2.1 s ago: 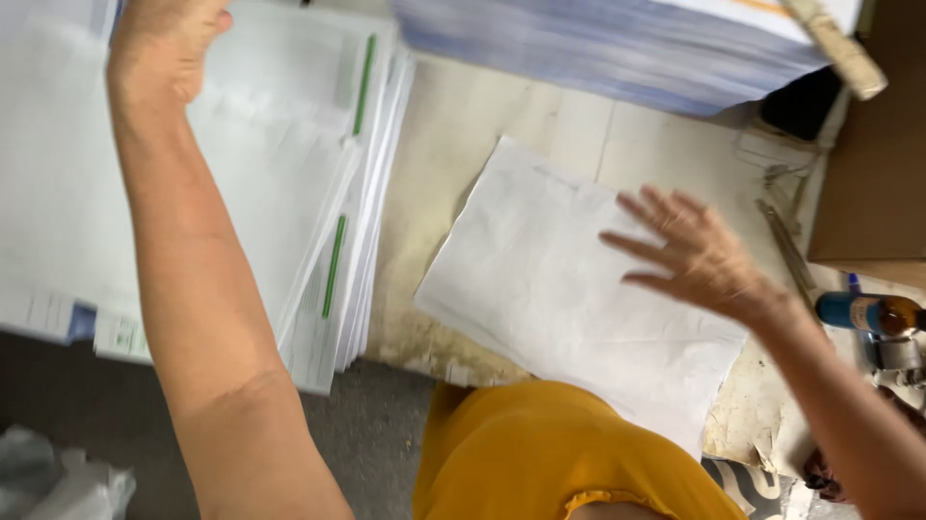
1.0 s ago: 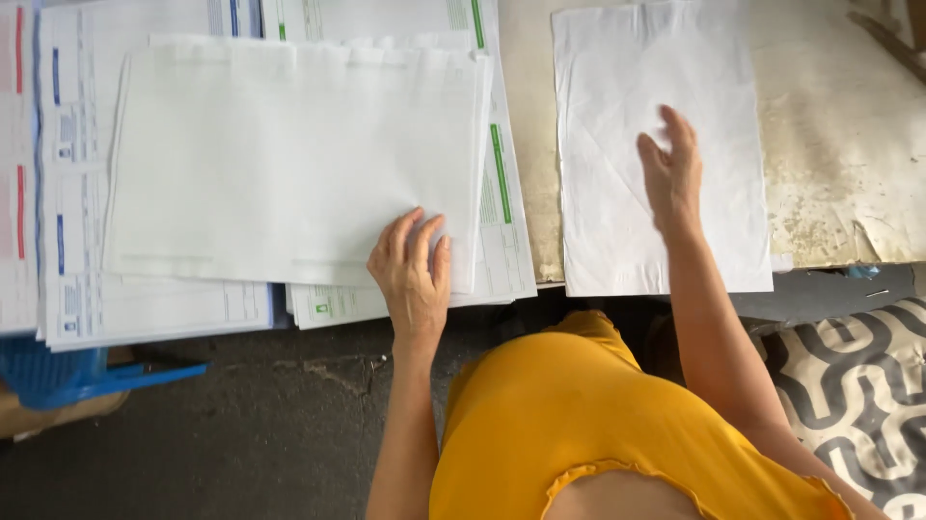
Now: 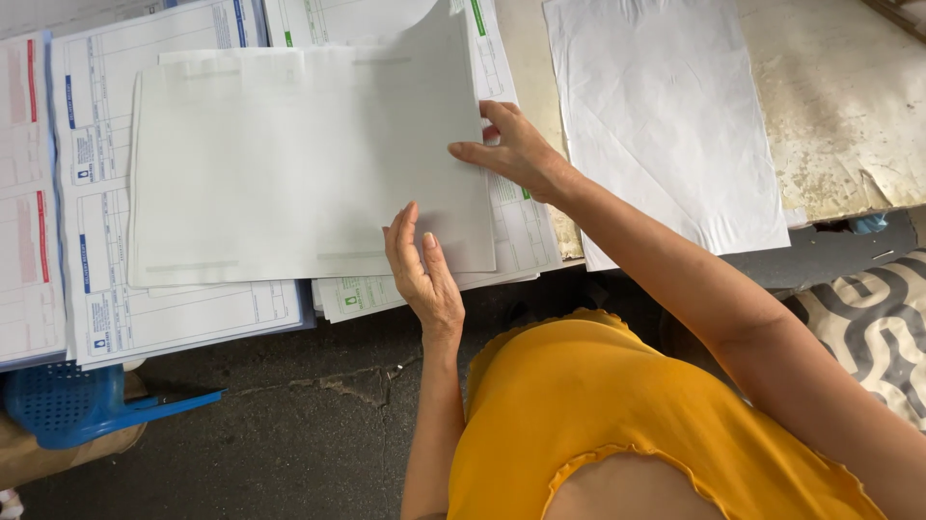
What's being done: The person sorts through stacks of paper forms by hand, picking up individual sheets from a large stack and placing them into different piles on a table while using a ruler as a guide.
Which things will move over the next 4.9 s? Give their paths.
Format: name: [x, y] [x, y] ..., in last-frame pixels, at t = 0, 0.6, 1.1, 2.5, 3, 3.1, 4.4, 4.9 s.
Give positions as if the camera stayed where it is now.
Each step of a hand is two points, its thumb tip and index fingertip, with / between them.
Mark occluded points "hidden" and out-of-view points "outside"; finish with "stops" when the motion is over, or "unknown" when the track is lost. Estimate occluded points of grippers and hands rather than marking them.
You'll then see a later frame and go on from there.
bundle of white paper forms: [311, 162] [335, 142] [549, 131] [625, 114] [625, 114] [625, 114] hidden hidden
left hand: [428, 237]/[417, 208] [410, 252]/[394, 221] [463, 225]/[448, 195] [464, 238]/[424, 204] [275, 455]/[261, 436] [264, 472]/[253, 453] outside outside
right hand: [453, 149]/[469, 133] [485, 136]/[477, 108] [737, 203]/[729, 186] [633, 227]/[638, 245] [360, 248]/[345, 246] [325, 258]/[314, 259] outside unknown

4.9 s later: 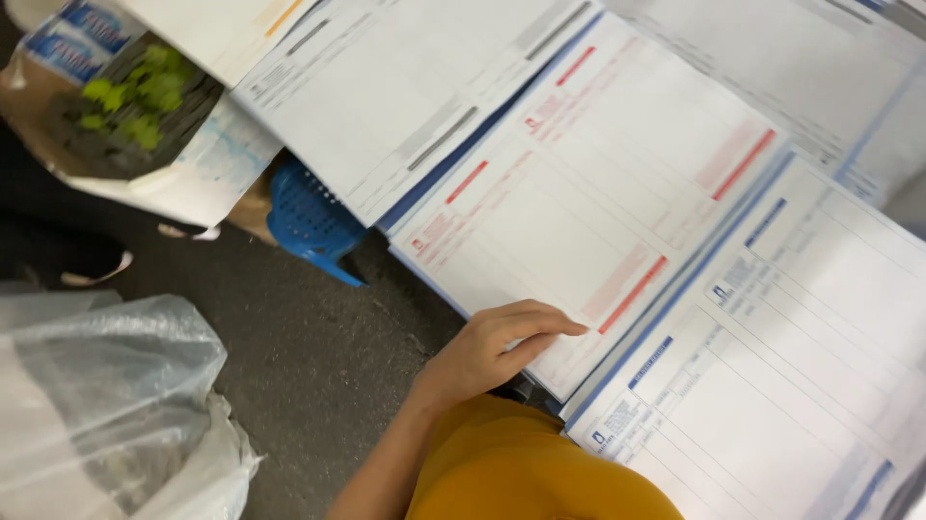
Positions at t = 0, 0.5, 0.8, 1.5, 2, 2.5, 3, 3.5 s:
set of forms with orange-printed top sheet: [231, 22] [231, 22] [231, 22] [231, 22] outside outside [479, 101] [516, 85]
left hand: [549, 335]/[572, 324] [600, 242]/[626, 222] [457, 164]/[462, 117] [185, 136]/[184, 129] [183, 102]/[183, 91] [235, 74]/[247, 62] [231, 41]/[228, 47] [228, 8]/outside

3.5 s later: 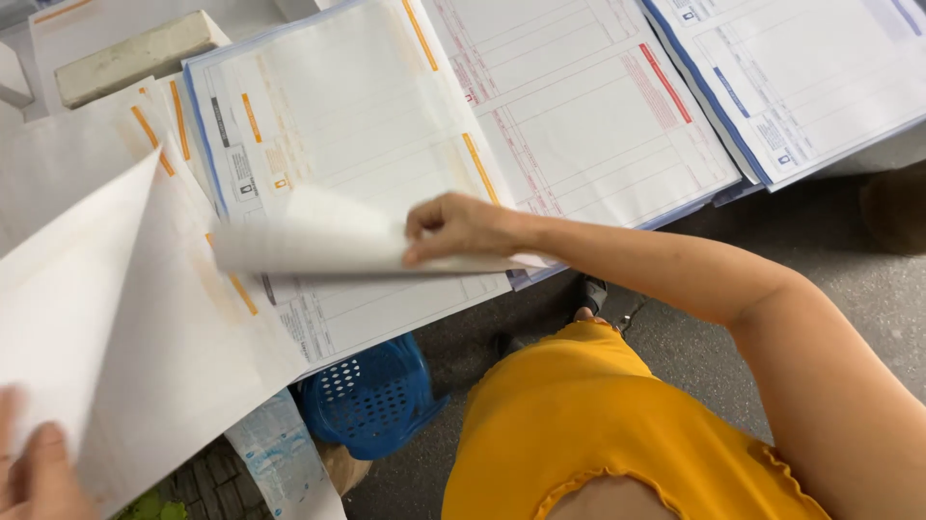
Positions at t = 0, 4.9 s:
set of forms with orange-printed top sheet: [347, 144] [898, 8]
right hand: [416, 262]/[422, 245] [809, 169]/[804, 185]

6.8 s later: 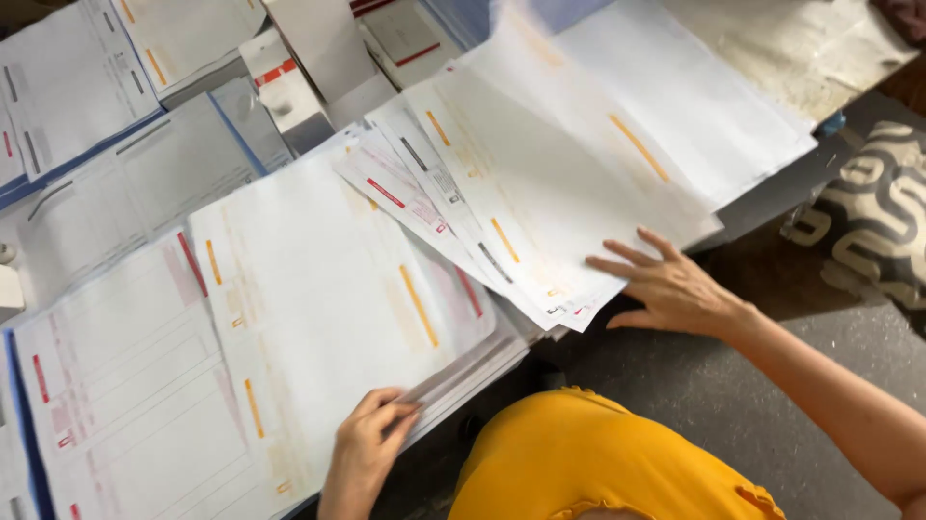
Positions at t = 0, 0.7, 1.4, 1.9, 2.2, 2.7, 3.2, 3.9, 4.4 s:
set of forms with orange-printed top sheet: [557, 166] [567, 140] [512, 161] [507, 146] [504, 146] [474, 209] [452, 229] [217, 270] [186, 263]
set of forms with orange-printed top sheet: [326, 318] [359, 293] [449, 319] [433, 297] [387, 285] hidden hidden hidden hidden
left hand: [414, 417]/[412, 405] [474, 357]/[481, 311] [586, 316]/[588, 306] [573, 264]/[561, 275] [530, 245]/[528, 236] [396, 328]/[392, 311] [210, 360]/[198, 339] [20, 368]/outside [26, 397]/outside
right hand: [610, 315]/[619, 294] [632, 152]/[610, 88] [582, 260]/[554, 259] [579, 224]/[554, 214] [570, 225]/[559, 205] [411, 163]/[359, 143] [532, 107]/[526, 36] [464, 157]/[485, 104] [427, 182]/[439, 150]

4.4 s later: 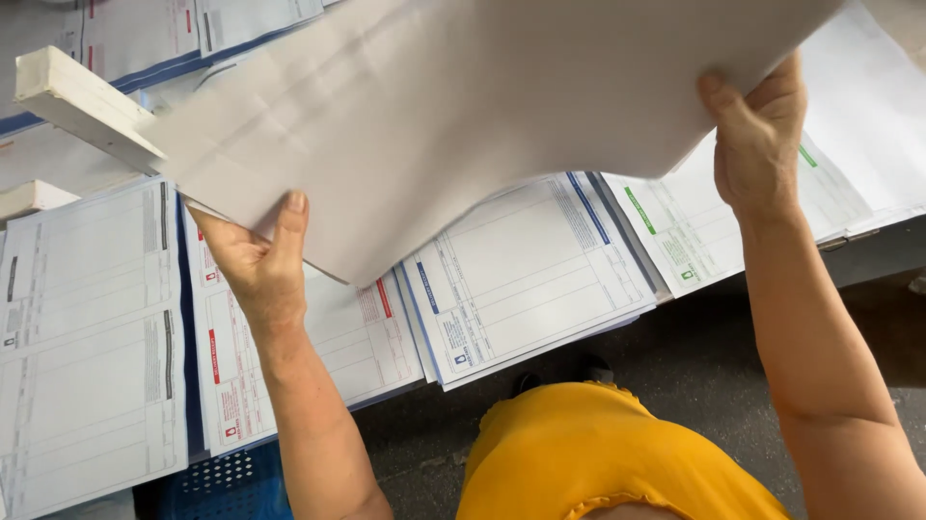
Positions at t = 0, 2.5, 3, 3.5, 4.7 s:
set of forms with orange-printed top sheet: [463, 108] hidden [747, 111] hidden hidden
left hand: [297, 197]/[229, 164] [452, 307]/[440, 293] [437, 304]/[424, 291] [441, 312]/[431, 299] outside

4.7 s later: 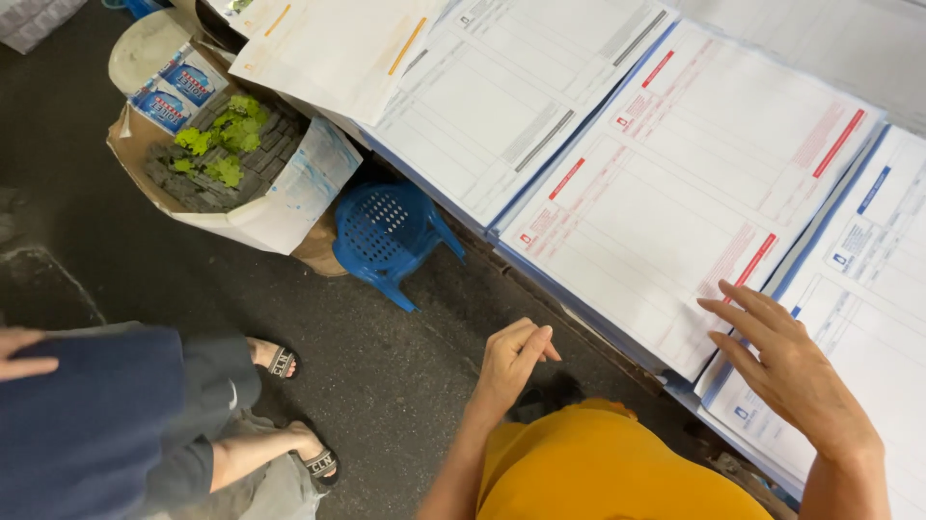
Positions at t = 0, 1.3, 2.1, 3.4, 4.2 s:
set of forms with orange-printed top sheet: [347, 43] outside [453, 30] [519, 27] [688, 169]
set of forms with orange-printed top sheet: hidden outside outside outside [485, 50]
left hand: [548, 330]/[551, 356] [307, 73]/[313, 67] [297, 84]/[316, 62] [333, 61]/[350, 48] [439, 174]/[438, 166]
right hand: [715, 339]/[710, 304] [405, 165]/[388, 119] [421, 199]/[443, 184] [528, 119]/[554, 70] [603, 326]/[614, 308]

